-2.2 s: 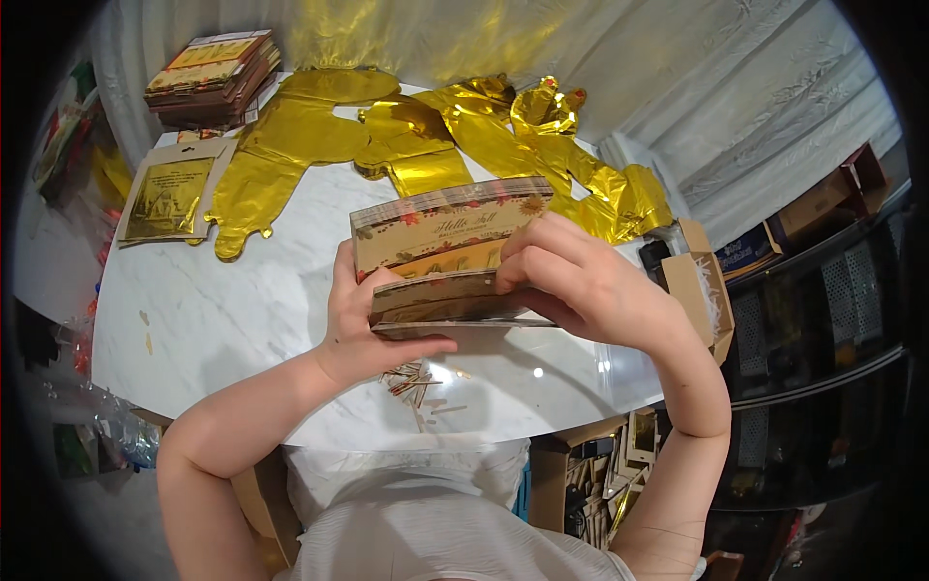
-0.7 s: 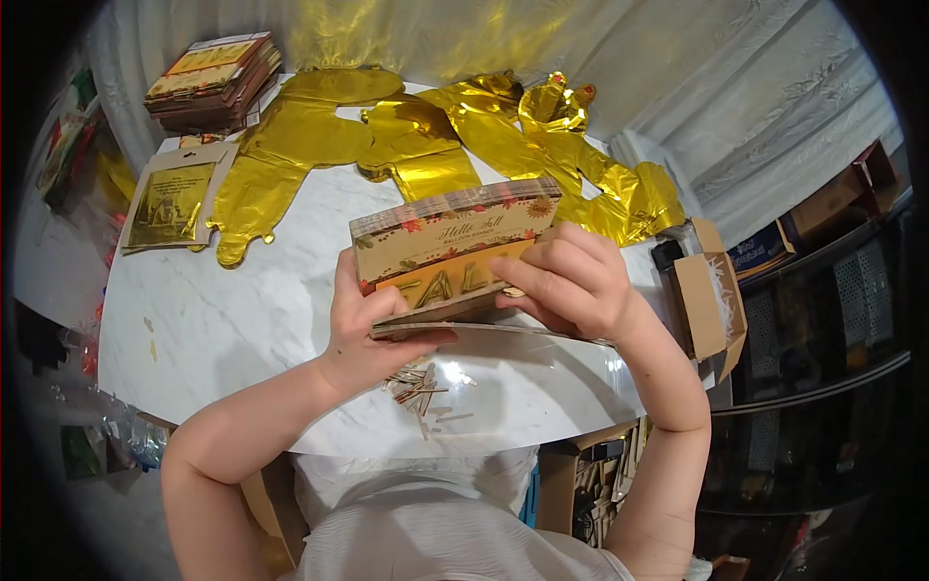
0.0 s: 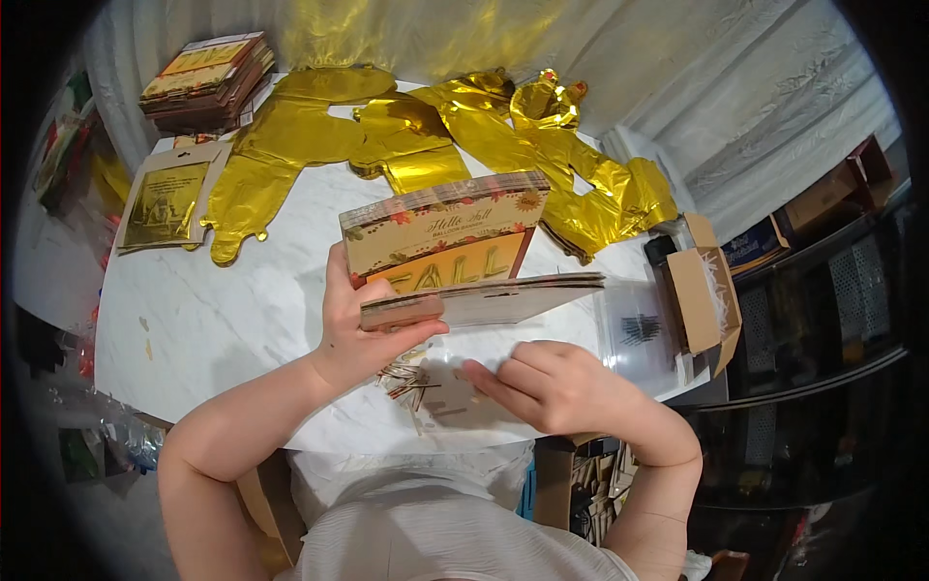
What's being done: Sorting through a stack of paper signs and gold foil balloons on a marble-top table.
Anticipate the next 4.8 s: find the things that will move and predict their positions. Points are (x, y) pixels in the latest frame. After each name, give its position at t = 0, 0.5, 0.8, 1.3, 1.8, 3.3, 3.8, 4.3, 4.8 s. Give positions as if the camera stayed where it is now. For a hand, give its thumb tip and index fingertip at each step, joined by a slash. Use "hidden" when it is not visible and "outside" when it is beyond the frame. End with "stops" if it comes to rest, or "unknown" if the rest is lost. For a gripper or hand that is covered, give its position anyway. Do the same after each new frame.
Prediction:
stack of Hello Fall paper signs: (450, 254) (442, 262) (439, 262) (441, 266) (474, 285) (453, 247) stops
Hello Fall paper sign: hidden hidden hidden (446, 308) (627, 117) (454, 194) hidden hidden hidden
left hand: (441, 329)/(422, 289) (439, 338)/(422, 294) (437, 340)/(420, 290) (440, 342)/(419, 266) (410, 325)/(438, 316) (398, 323)/(424, 322) (400, 323)/(425, 323) (398, 319)/(429, 315) (400, 318)/(429, 316)
right hand: (510, 389)/(477, 361) (534, 309)/(518, 276) (526, 302)/(516, 277) (523, 283)/(510, 263) (733, 165)/(730, 121) (517, 279)/(518, 268) (499, 276)/(521, 268) (495, 295)/(519, 278) (507, 288)/(508, 270)

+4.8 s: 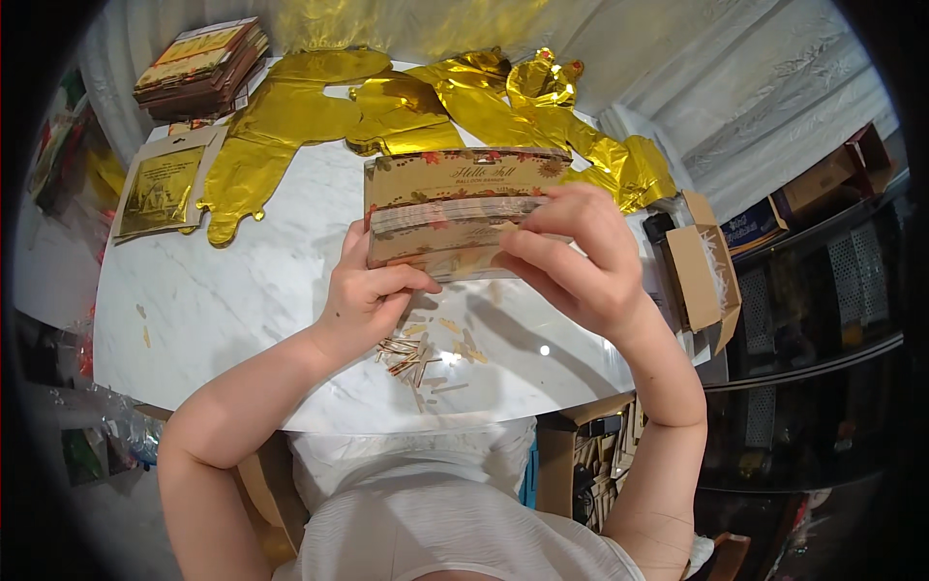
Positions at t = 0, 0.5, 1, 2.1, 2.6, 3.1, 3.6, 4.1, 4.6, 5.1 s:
stack of Hello Fall paper signs: (456, 221) (457, 222) (456, 221) (442, 213) (474, 227) (467, 232) (467, 227) (466, 223) (459, 220) (456, 221)
Hello Fall paper sign: hidden hidden (453, 250) (571, 200) (502, 122) (460, 174) hidden hidden hidden hidden
right hand: (511, 257)/(513, 237) (510, 246)/(518, 229) (528, 241)/(519, 215) (701, 201)/(706, 172) (579, 103)/(554, 75) (509, 166)/(476, 156) (528, 265)/(515, 230) (527, 264)/(513, 241) (514, 245)/(525, 238) (499, 270)/(527, 246)

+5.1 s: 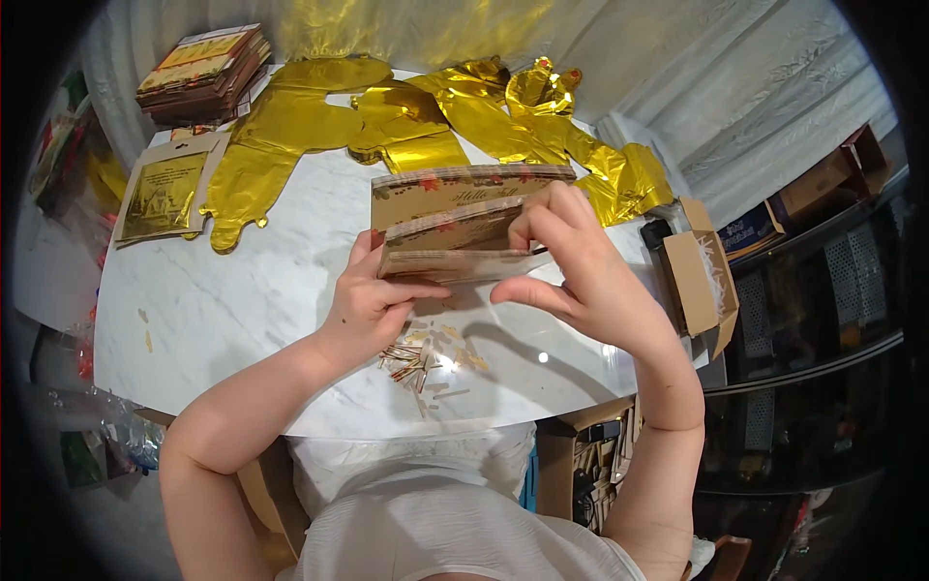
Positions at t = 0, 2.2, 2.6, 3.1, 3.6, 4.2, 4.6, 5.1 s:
right hand: (501, 277)/(528, 254) (509, 250)/(510, 212) (516, 251)/(524, 228) (516, 231)/(517, 222) (492, 274)/(493, 254) (527, 234)/(520, 217) (523, 236)/(525, 225) (539, 237)/(527, 206)

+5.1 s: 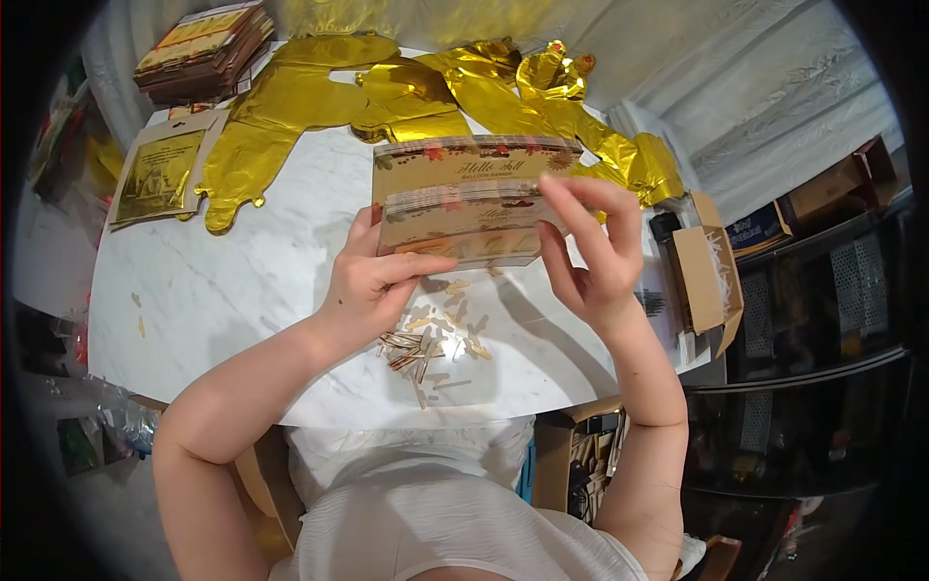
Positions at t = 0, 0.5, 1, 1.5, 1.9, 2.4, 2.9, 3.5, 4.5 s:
stack of Hello Fall paper signs: (464, 206) (468, 205) (473, 205) (470, 204) (486, 213) (474, 213) (464, 201) stops
Hello Fall paper sign: hidden (465, 243) (464, 258) (497, 250) (607, 67) (459, 147) hidden hidden hidden
left hand: (405, 276)/(448, 264) (404, 286)/(436, 286) (404, 296)/(436, 296) (404, 299)/(434, 301) (400, 287)/(434, 290) (412, 284)/(445, 281) (404, 280)/(443, 276) (401, 282)/(446, 272) (403, 276)/(451, 265)
right hand: (549, 224)/(540, 191) (537, 239)/(539, 216) (536, 258)/(548, 245) (599, 247)/(583, 229) (703, 105)/(697, 62) (513, 155)/(494, 139) (544, 229)/(537, 196) (537, 230)/(534, 212) (517, 259)/(538, 249)

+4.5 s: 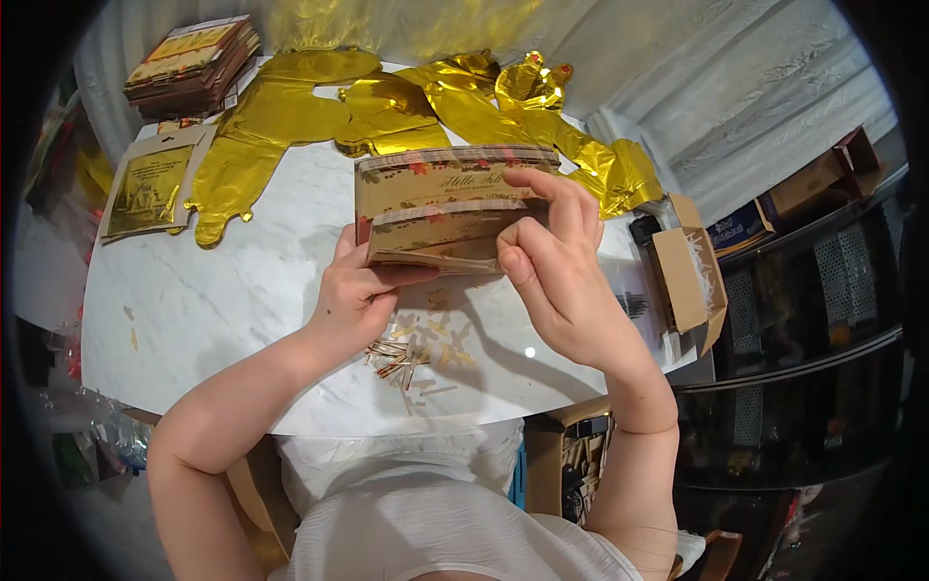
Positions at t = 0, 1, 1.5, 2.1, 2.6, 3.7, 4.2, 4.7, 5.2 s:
stack of Hello Fall paper signs: (447, 215) (454, 215) (451, 210) (451, 211) (460, 210) (467, 221) (458, 229) (450, 213) (458, 220)
Hello Fall paper sign: hidden hidden hidden hidden (453, 275) (490, 119) (443, 174) hidden hidden
left hand: (387, 287)/(434, 275) (393, 282)/(435, 266) (392, 282)/(434, 266) (391, 292)/(433, 284) (391, 313)/(411, 319) (409, 305)/(439, 282) (412, 307)/(433, 277) (389, 288)/(432, 276) (389, 291)/(437, 278)
right hand: (496, 267)/(516, 257) (499, 246)/(510, 231) (494, 254)/(484, 233) (517, 236)/(517, 221) (530, 273)/(527, 261) (550, 112)/(547, 101) (492, 157)/(482, 157) (544, 205)/(528, 186) (513, 237)/(512, 206)

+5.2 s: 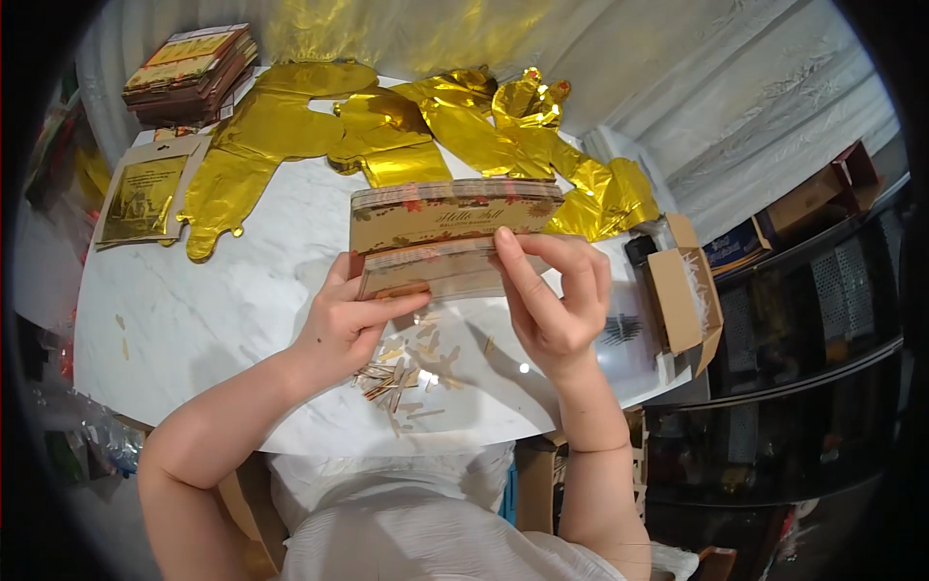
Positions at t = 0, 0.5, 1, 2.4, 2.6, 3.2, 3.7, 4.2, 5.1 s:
right hand: (503, 261)/(501, 231) (508, 275)/(505, 254) (486, 278)/(517, 275) (510, 263)/(519, 247) (507, 260)/(516, 246) (507, 294)/(508, 276) (507, 250)/(508, 240) (512, 273)/(521, 289) (492, 290)/(515, 281)

